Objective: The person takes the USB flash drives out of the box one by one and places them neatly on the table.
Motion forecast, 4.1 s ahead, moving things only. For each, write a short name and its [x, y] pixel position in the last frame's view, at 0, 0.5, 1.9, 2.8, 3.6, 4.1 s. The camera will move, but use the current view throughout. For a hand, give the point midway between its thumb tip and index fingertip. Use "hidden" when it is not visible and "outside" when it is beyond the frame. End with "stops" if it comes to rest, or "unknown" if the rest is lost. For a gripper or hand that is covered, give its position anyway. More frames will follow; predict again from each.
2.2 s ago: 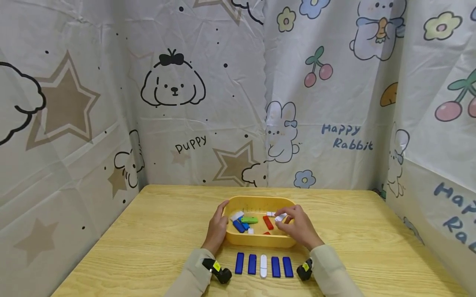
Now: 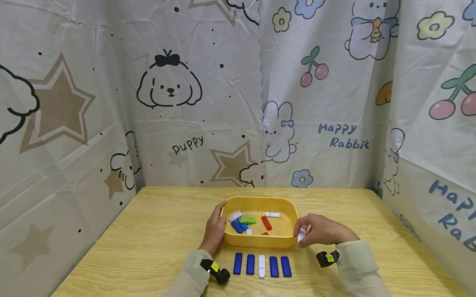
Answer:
white USB flash drive: [301, 236] [300, 246] [296, 264] [296, 264] [298, 270] [298, 270]
right hand: [290, 237] [289, 244] [287, 263] [286, 260] [278, 227] [271, 214]

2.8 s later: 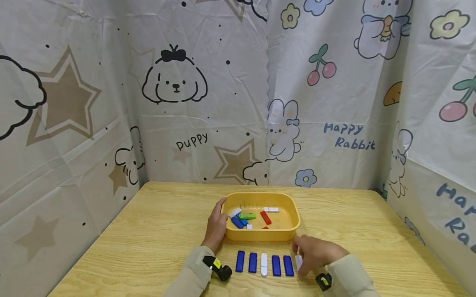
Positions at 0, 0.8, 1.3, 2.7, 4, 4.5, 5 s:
white USB flash drive: [271, 210] [271, 210] [271, 210] [269, 211] [273, 219] stops
right hand: [289, 260] [282, 226] [274, 213] [266, 216] stops

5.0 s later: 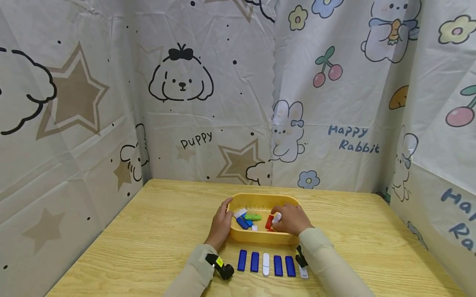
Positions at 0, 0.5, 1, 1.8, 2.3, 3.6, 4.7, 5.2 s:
white USB flash drive: [277, 218] [277, 216] [277, 209] [238, 247] [235, 256] [230, 260] stops
right hand: [266, 219] [265, 218] [266, 211] [230, 246] [226, 254] [221, 258] [221, 258] [225, 241]

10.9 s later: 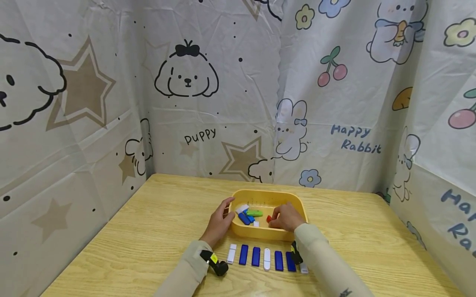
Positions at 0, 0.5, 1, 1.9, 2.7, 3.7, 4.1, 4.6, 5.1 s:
red USB flash drive: [269, 219] [268, 219] [272, 207] [274, 206] [280, 203] [268, 202] [245, 233] [235, 261] [228, 275]
right hand: [264, 222] [264, 220] [266, 210] [266, 208] [270, 201] [260, 201] [238, 229] [227, 259] [221, 272]

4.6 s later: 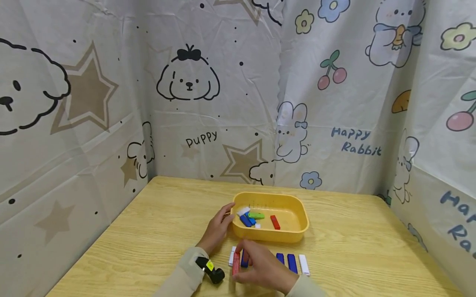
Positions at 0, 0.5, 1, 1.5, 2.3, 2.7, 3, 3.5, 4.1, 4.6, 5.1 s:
red USB flash drive: [237, 263] [230, 278] stops
right hand: [229, 261] [223, 274] [222, 277] [223, 276] [223, 277] [230, 263] [243, 240] [253, 218] [250, 215] [248, 216] [249, 219]

